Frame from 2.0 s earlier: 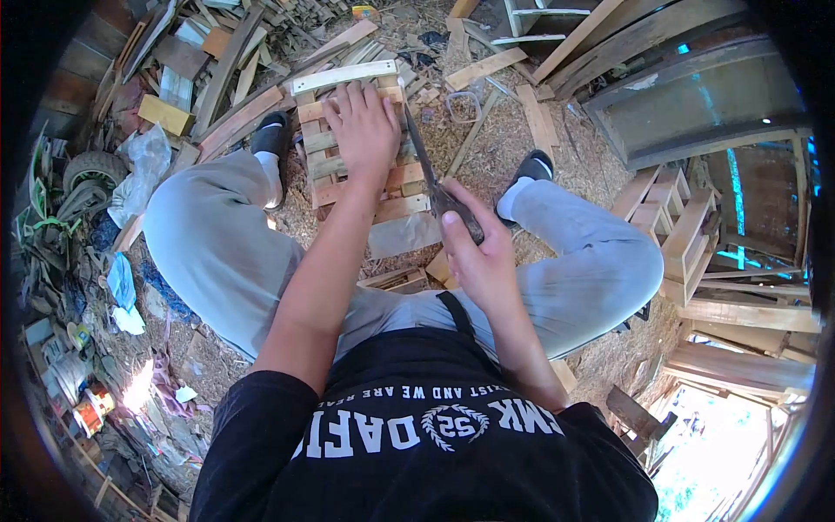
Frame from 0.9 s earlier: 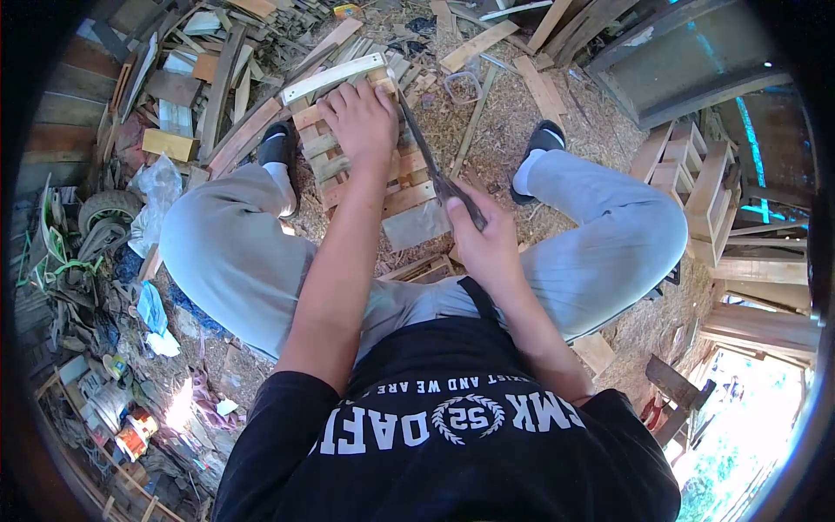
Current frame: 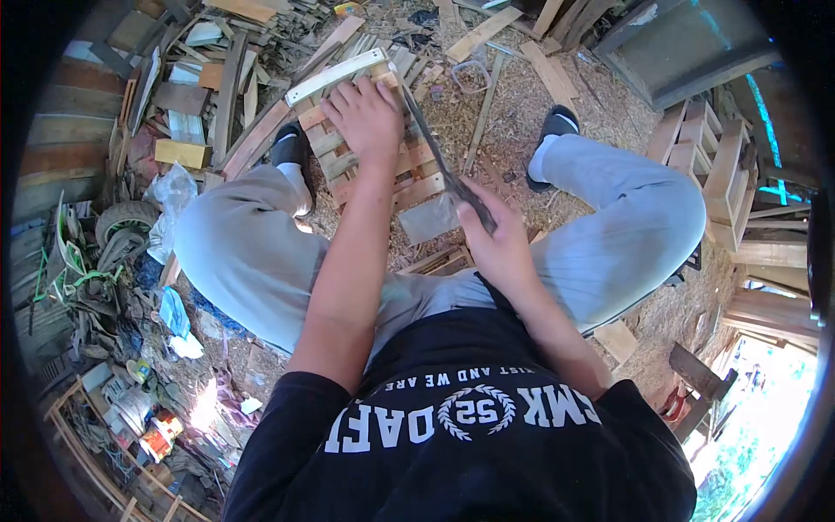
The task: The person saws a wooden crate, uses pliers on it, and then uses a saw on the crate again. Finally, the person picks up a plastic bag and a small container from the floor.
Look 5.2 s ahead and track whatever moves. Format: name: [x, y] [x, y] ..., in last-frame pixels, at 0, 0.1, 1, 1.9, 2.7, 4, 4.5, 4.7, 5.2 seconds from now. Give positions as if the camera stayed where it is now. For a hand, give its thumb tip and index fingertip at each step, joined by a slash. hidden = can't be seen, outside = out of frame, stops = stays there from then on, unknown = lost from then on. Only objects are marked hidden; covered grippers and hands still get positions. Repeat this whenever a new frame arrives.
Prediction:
hand saw with dark handle: [442, 167] [451, 177] [441, 154] [456, 184] [453, 183] [441, 157] [459, 188] [440, 151] [456, 183]
right hand: [462, 208]/[464, 185] [467, 214]/[468, 189] [453, 196]/[457, 176] [472, 228]/[474, 199] [467, 223]/[469, 198] [451, 198]/[454, 176] [469, 233]/[472, 209] [448, 197]/[453, 174] [469, 228]/[470, 204]

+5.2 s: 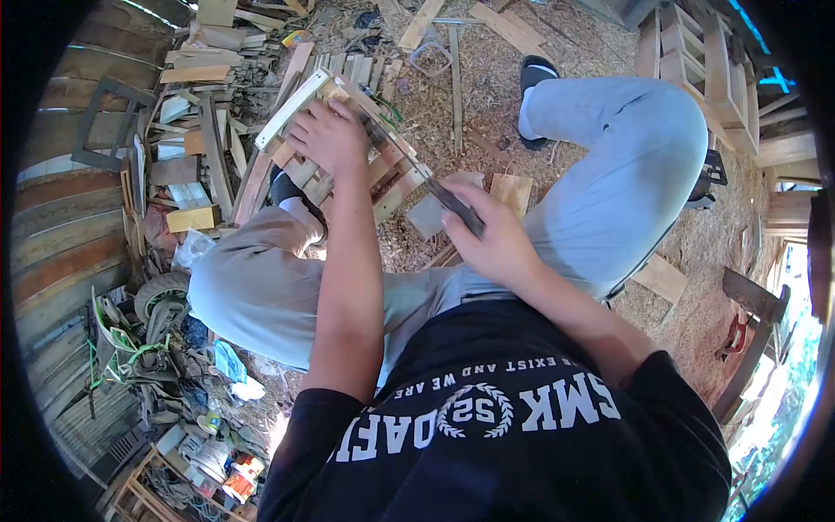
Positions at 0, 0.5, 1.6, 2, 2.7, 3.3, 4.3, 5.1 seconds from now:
hand saw with dark handle: [419, 172] [407, 160] [448, 178] [410, 159] [413, 173] [402, 156] [400, 147] [410, 173]
right hand: [444, 213]/[442, 188] [428, 191]/[428, 170] [473, 221]/[471, 194] [438, 200]/[441, 175] [436, 215]/[436, 184] [424, 189]/[423, 166] [421, 178]/[421, 153] [428, 206]/[429, 178]

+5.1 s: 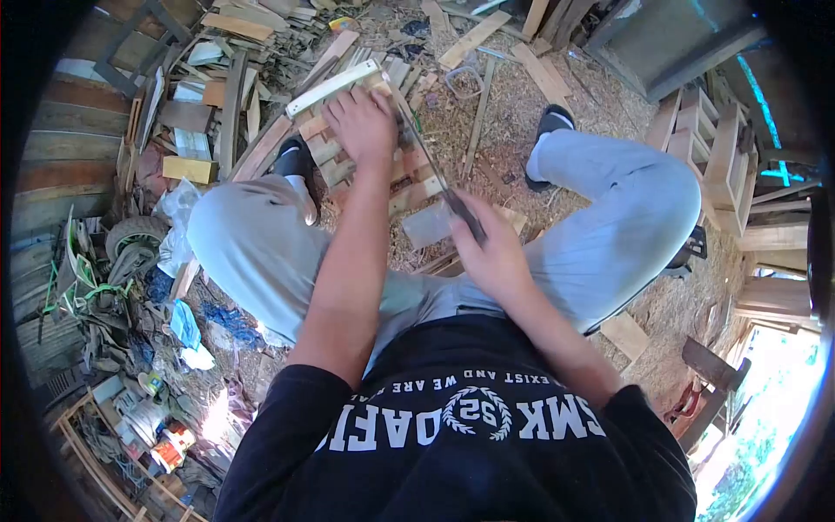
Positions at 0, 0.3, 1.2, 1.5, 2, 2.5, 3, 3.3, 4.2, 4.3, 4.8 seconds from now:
hand saw with dark handle: [438, 179] [425, 156] [430, 166] [438, 174] [436, 165] [450, 175] [429, 148] [446, 171] [449, 181] [461, 181] [475, 159]
right hand: [449, 213]/[453, 188] [437, 191]/[439, 171] [445, 206]/[449, 179] [457, 211]/[460, 185] [451, 207]/[454, 184] [457, 213]/[460, 188] [441, 187]/[443, 165] [466, 212]/[465, 187] [456, 231]/[464, 203] [470, 227]/[478, 199] [471, 212]/[487, 177]

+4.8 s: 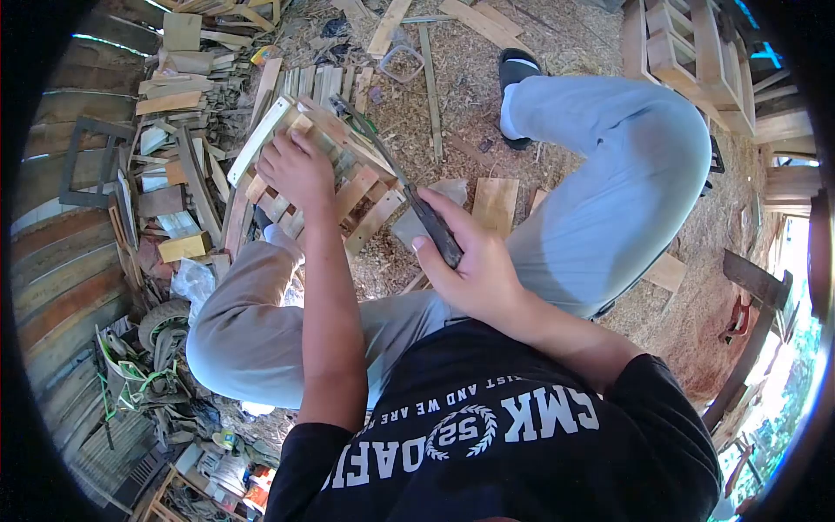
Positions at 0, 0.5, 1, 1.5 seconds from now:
hand saw with dark handle: [402, 180] [396, 165] [381, 169] [371, 185]
right hand: [416, 244]/[425, 193] [404, 226]/[417, 180] [392, 230]/[403, 185] [392, 242]/[394, 194]

